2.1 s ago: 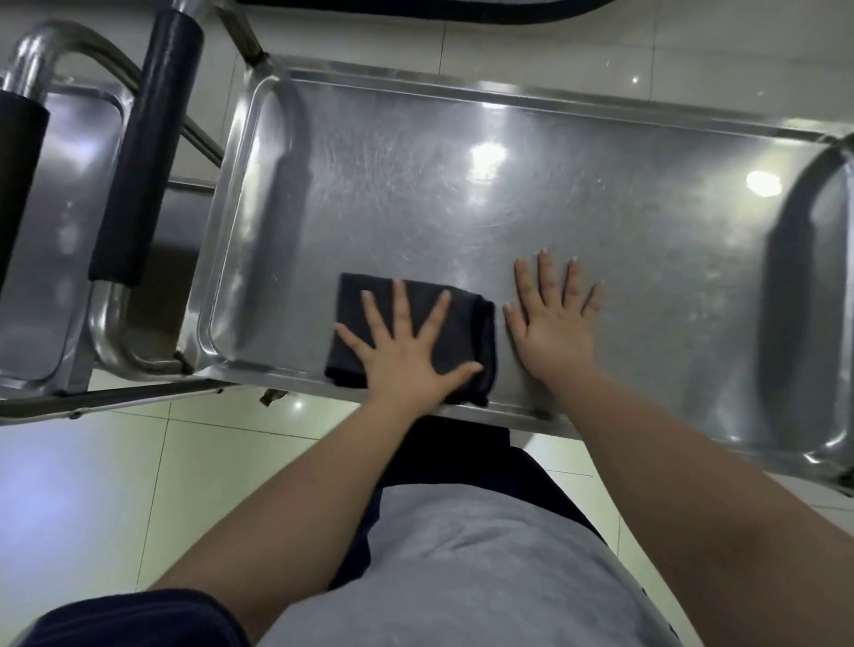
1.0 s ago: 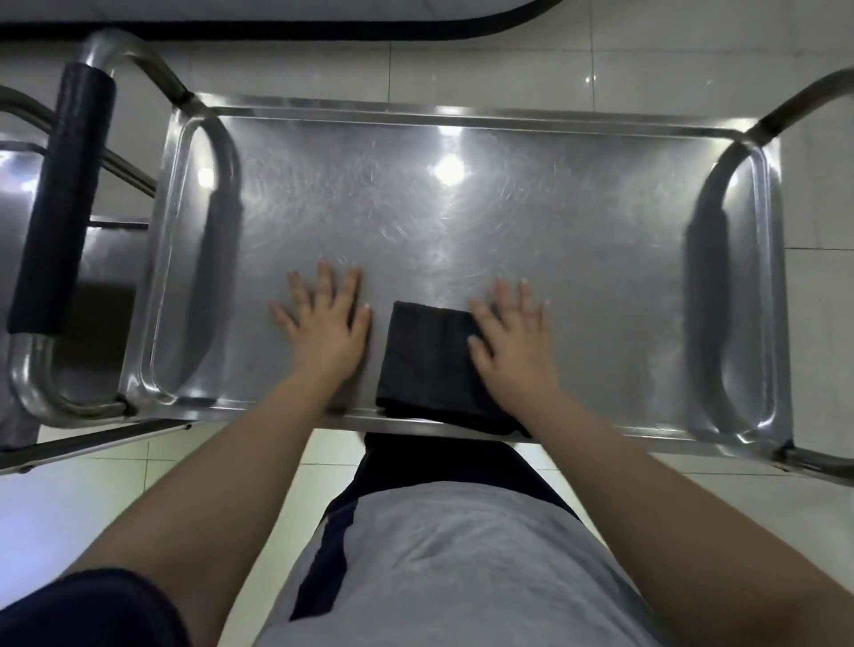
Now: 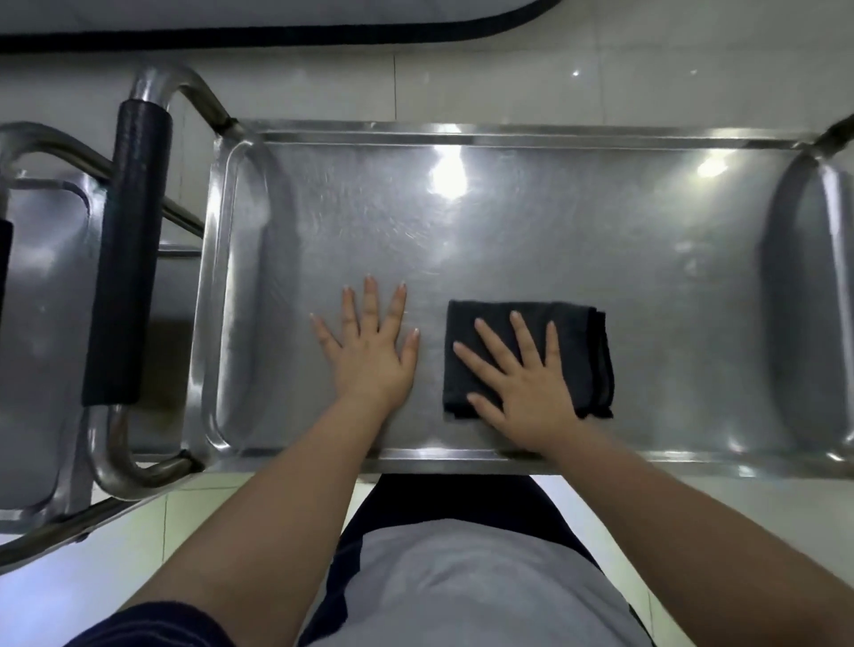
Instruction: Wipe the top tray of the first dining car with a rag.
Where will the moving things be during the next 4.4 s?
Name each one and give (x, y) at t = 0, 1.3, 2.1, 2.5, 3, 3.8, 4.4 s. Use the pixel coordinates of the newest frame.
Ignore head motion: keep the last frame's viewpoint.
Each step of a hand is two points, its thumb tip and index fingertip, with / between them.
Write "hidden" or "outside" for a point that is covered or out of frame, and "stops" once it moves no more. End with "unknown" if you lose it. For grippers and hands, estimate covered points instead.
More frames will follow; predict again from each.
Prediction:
folded dark gray rag: (527, 360) (540, 193) (561, 193) (615, 186) (629, 193) (664, 199) (668, 271)
left hand: (412, 327)/(395, 283) (449, 247)/(442, 206) (451, 248)/(442, 206) (450, 251)/(441, 208) (546, 220)/(535, 178) stops
right hand: (469, 394)/(462, 342) (495, 193)/(506, 147) (508, 204)/(515, 154) (555, 188)/(569, 141) (582, 200)/(590, 154) (620, 211)/(626, 163) (616, 289)/(621, 235)

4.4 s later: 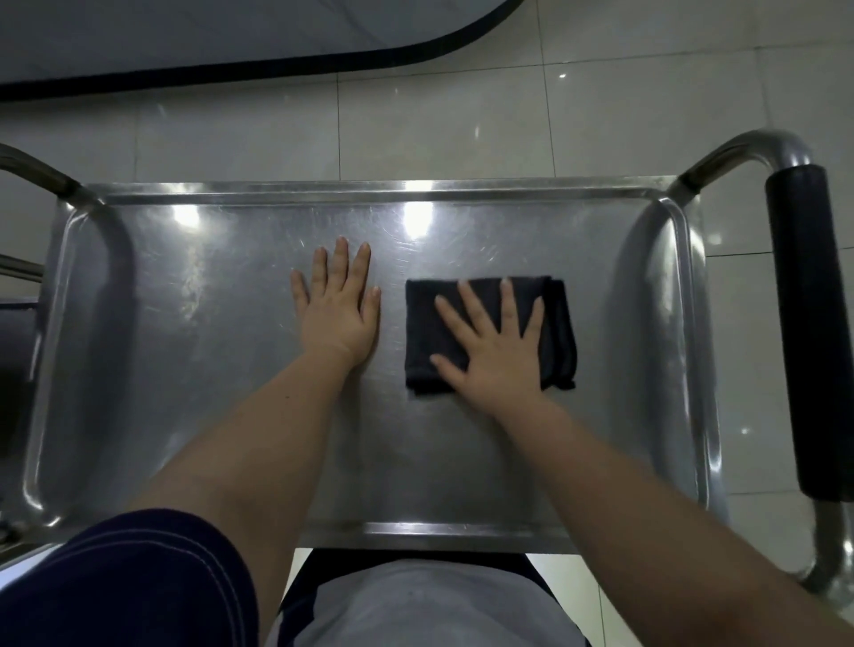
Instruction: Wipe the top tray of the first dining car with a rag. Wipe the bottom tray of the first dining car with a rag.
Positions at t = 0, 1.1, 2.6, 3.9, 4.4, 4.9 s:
folded dark gray rag: (490, 335) (489, 475) (426, 575) (478, 377) (475, 454) (484, 371)
left hand: (372, 286)/(359, 245) (456, 444)/(450, 416) (395, 573)/(401, 558) (421, 384)/(419, 359) stops
right hand: (434, 356)/(444, 297) (504, 451)/(515, 429) (466, 595)/(453, 568) (447, 374)/(461, 343) (449, 459)/(449, 425) (454, 369)/(459, 342)

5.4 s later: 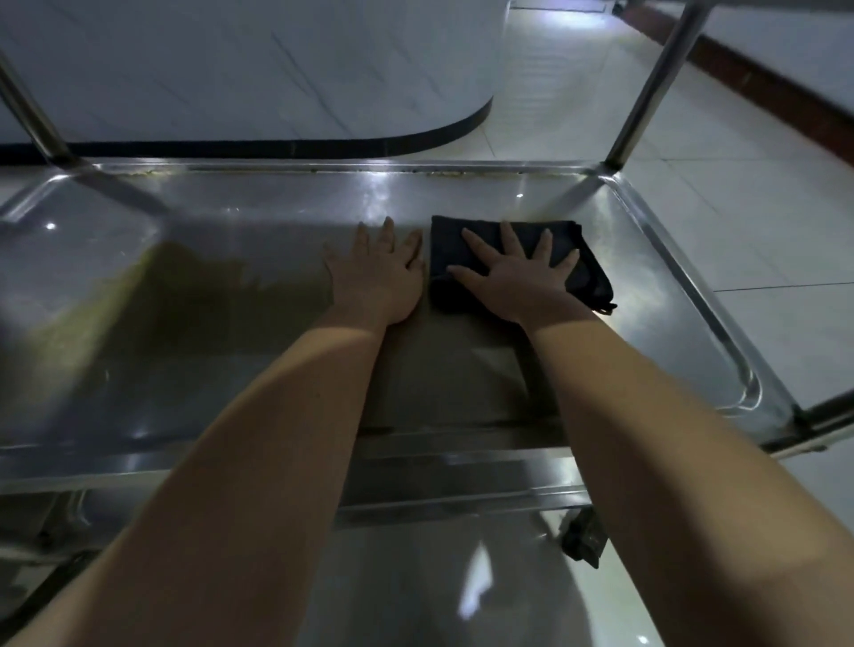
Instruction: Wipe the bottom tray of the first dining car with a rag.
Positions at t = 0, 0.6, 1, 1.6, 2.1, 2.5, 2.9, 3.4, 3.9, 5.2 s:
folded dark gray rag: (518, 264) (621, 262) (559, 253) (513, 276) (532, 323) (660, 328) (605, 346) (533, 370) (609, 376) (500, 219)
right hand: (450, 268)/(468, 228) (553, 254)/(572, 225) (510, 256)/(520, 221) (467, 286)/(475, 243) (470, 339)/(480, 285) (587, 329)/(606, 285) (542, 363)/(560, 306) (458, 387)/(477, 321) (527, 388)/(547, 325) (445, 220)/(457, 191)

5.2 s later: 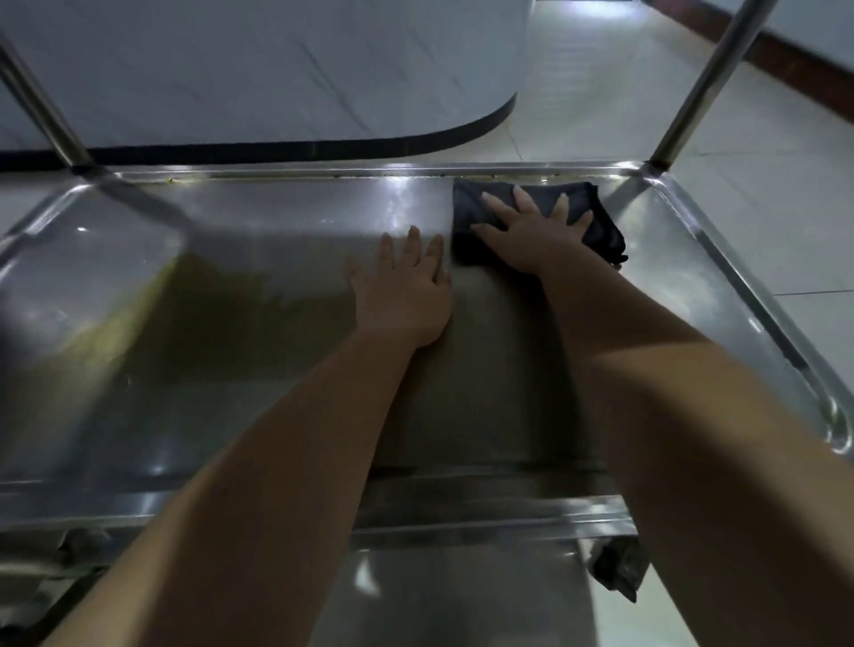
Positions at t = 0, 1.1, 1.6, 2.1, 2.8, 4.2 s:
folded dark gray rag: (534, 225) (619, 251) (657, 289) (682, 279) (751, 392) (397, 326)
left hand: (444, 265)/(436, 227) (447, 264)/(442, 229) (449, 258)/(442, 224) (453, 258)/(446, 223) (399, 297)/(398, 267) (465, 328)/(448, 271)
right hand: (473, 227)/(487, 196) (559, 257)/(568, 224) (591, 292)/(601, 247) (621, 285)/(626, 245) (668, 404)/(666, 341) (496, 288)/(497, 254)

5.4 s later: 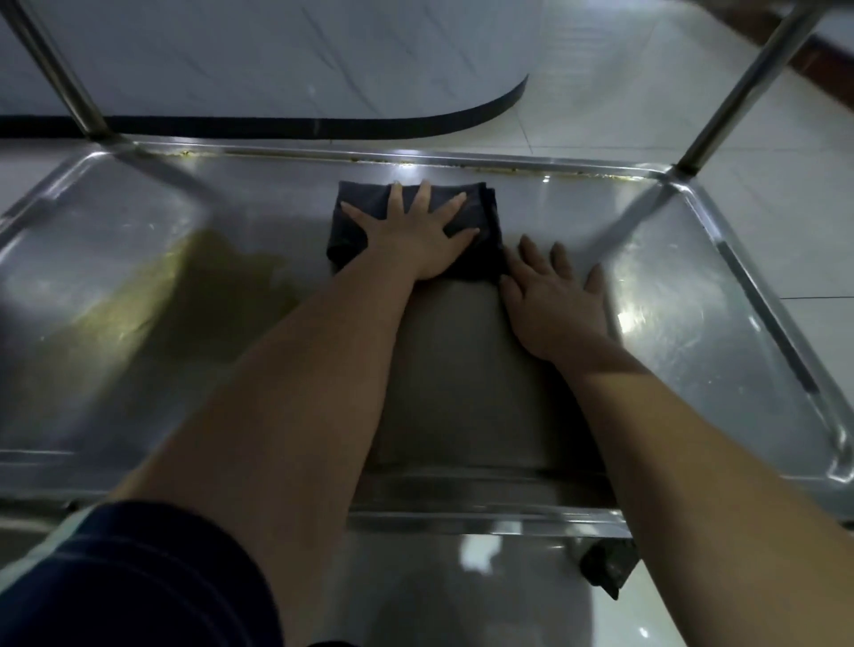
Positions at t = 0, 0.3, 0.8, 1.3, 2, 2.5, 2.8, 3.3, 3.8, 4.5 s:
folded dark gray rag: (415, 229) (398, 278) (406, 262) (370, 379) (165, 394) (208, 284) (264, 219) (118, 436) (242, 240) (113, 408)
left hand: (475, 234)/(462, 193) (456, 286)/(449, 237) (468, 267)/(455, 220) (442, 394)/(435, 322) (222, 398)/(232, 317) (283, 287)/(274, 234) (329, 223)/(317, 183) (183, 481)/(223, 380) (309, 241)/(294, 198) (207, 427)/(199, 337)
right hand: (506, 274)/(504, 237) (514, 276)/(505, 236) (509, 283)/(504, 238) (504, 282)/(498, 245) (345, 280)/(346, 246) (340, 285)/(346, 246) (338, 290)/(342, 246) (333, 296)/(340, 252) (337, 290)/(344, 248) (334, 299)/(339, 262)

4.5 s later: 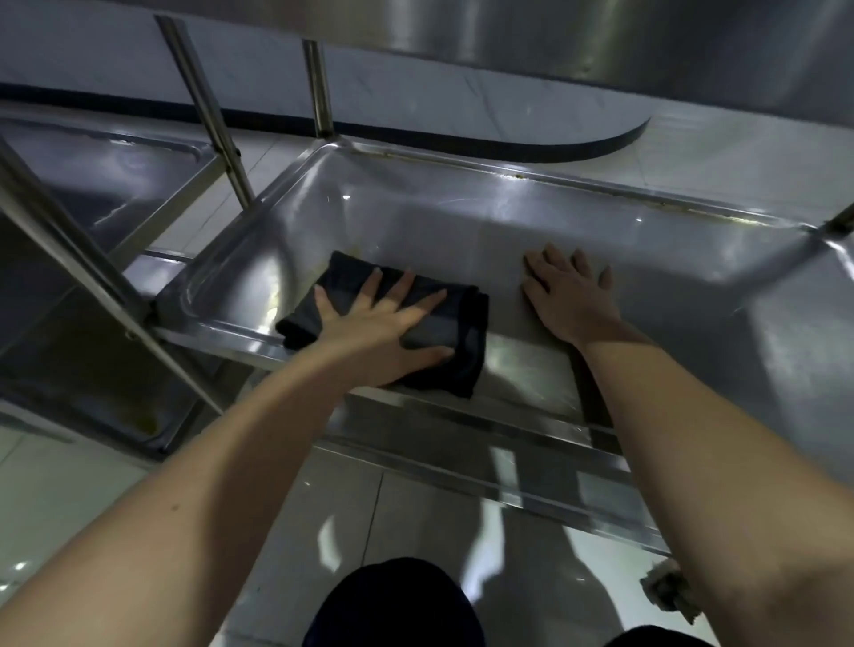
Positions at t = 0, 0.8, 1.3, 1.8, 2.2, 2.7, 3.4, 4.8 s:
folded dark gray rag: (388, 323) (272, 306) (327, 223) (283, 316) (326, 228) (305, 329) (417, 237) (367, 275)
left hand: (453, 349)/(445, 287) (322, 324)/(321, 268) (372, 239)/(366, 201) (334, 332)/(336, 275) (374, 243)/(367, 205) (352, 357)/(359, 294) (470, 255)/(458, 212) (411, 292)/(403, 243)
right hand: (528, 280)/(529, 253) (405, 297)/(410, 257) (388, 307)/(402, 259) (390, 323)/(400, 268) (391, 320)/(419, 264) (425, 319)/(445, 266) (514, 297)/(533, 263) (507, 300)/(529, 265)

